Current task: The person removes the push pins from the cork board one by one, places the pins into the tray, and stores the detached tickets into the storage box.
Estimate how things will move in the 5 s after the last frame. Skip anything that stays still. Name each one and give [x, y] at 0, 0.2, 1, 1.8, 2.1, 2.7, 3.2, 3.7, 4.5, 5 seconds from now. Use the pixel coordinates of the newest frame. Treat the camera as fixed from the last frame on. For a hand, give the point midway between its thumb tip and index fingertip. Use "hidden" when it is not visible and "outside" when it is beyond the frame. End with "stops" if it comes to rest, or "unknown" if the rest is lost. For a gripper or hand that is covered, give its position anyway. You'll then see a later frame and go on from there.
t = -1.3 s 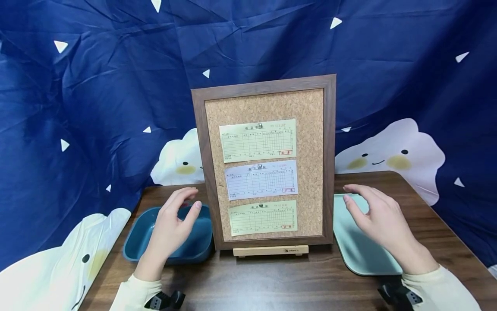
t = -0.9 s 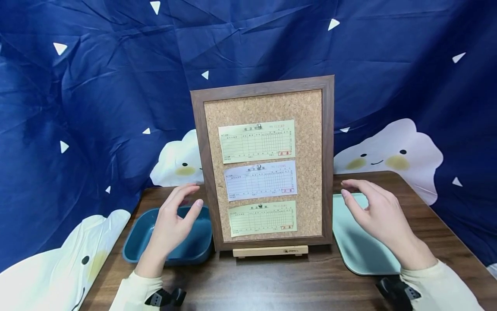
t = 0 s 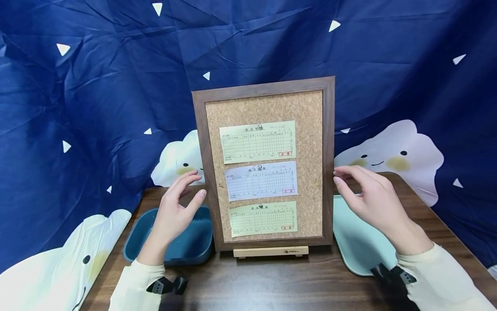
left hand: [209, 184] [210, 182] [213, 174] [215, 165] [217, 160] [218, 152] [221, 149] [225, 146] [230, 140] [230, 137]
right hand: [342, 176] [339, 173] [333, 164] [323, 156] [322, 152] [314, 145] [310, 143] [305, 141] [293, 135] [282, 130]

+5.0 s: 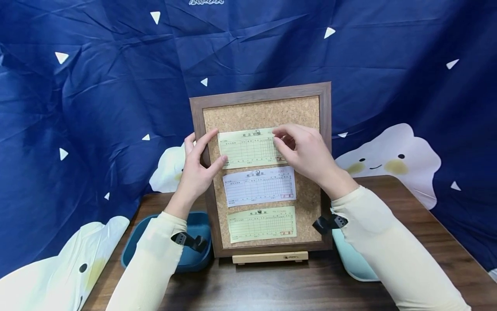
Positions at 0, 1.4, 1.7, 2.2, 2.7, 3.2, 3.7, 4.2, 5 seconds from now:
right hand: [280, 135] [274, 133] [271, 134] [267, 133] stops

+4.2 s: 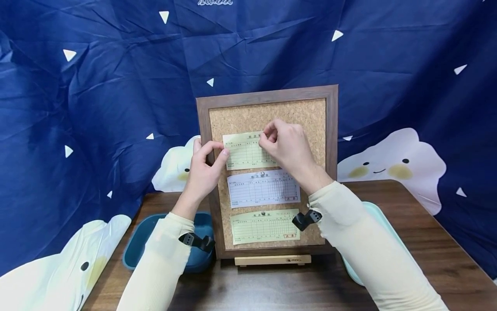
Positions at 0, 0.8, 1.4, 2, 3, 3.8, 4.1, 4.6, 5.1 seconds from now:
light green paper ticket: [261, 149] [261, 150] [261, 150] [261, 150] [258, 150] [253, 150] [250, 149] [248, 150] [244, 150]
small push pin: hidden hidden [263, 135] [268, 136] [274, 140] [283, 144] [285, 146] [288, 151] [291, 152]
left hand: [234, 151] [234, 151] [234, 151] [234, 150] [231, 152] [225, 153] [223, 153] [220, 154] [216, 154]
right hand: [271, 136] [272, 137] [273, 137] [276, 138] [281, 139] [291, 142] [293, 142] [296, 143] [299, 143]

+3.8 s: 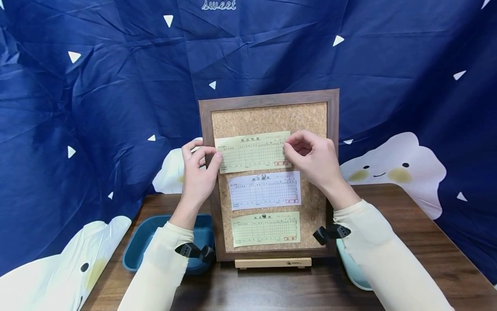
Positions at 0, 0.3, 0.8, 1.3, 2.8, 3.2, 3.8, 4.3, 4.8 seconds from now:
light green paper ticket: [255, 152] [251, 152] [249, 152] [245, 152] [235, 154] [233, 155] [230, 156] [224, 156] [221, 156]
small push pin: [284, 147] [286, 149] [289, 154] [292, 155] [307, 156] [310, 156] [316, 155] [320, 156] [325, 157]
left hand: [226, 155] [224, 155] [222, 156] [218, 156] [206, 156] [204, 157] [202, 157] [197, 157] [194, 157]
right hand: [292, 145] [294, 145] [297, 146] [300, 146] [314, 148] [316, 148] [322, 148] [327, 150] [333, 151]

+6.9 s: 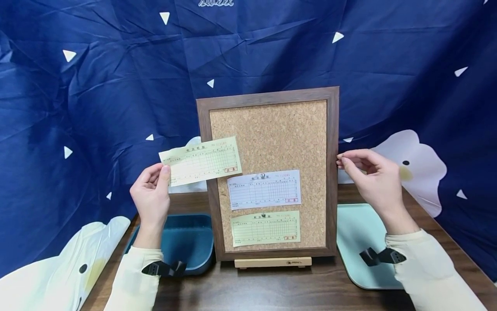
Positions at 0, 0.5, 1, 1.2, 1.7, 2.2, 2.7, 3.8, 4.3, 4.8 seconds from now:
light green paper ticket: [201, 161] [198, 163] [194, 166] [194, 166] [191, 168] [187, 170] [185, 174] [179, 183] [177, 187] [176, 193]
small push pin: [339, 162] [344, 164] [347, 168] [348, 170] [352, 174] [355, 177] [359, 182] [362, 192] [360, 195] [361, 201]
left hand: [173, 165] [171, 167] [167, 169] [167, 170] [164, 172] [161, 174] [159, 178] [154, 186] [151, 190] [151, 195]
right hand: [348, 159] [353, 160] [356, 165] [358, 167] [362, 171] [365, 174] [369, 180] [370, 190] [369, 192] [370, 197]

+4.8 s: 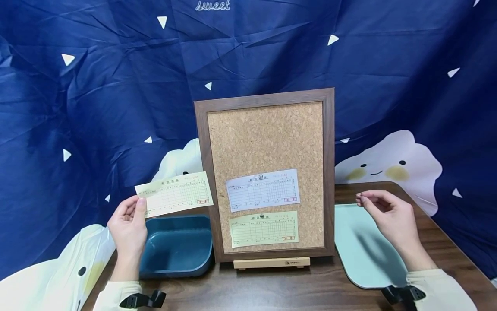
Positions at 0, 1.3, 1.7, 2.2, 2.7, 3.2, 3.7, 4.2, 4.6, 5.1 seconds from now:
light green paper ticket: [175, 194] [171, 205] [171, 209] [170, 214] [169, 219] [171, 225] [173, 228] [175, 235] [175, 238] [171, 241]
small push pin: [358, 200] [361, 211] [361, 215] [361, 219] [362, 223] [364, 228] [364, 231] [364, 232] stops
left hand: [150, 197] [147, 206] [146, 210] [146, 216] [145, 221] [147, 226] [149, 228] [153, 232] stops
right hand: [367, 197] [370, 209] [369, 213] [369, 217] [370, 220] [371, 225] [371, 228] [371, 230] [371, 232] [373, 234]

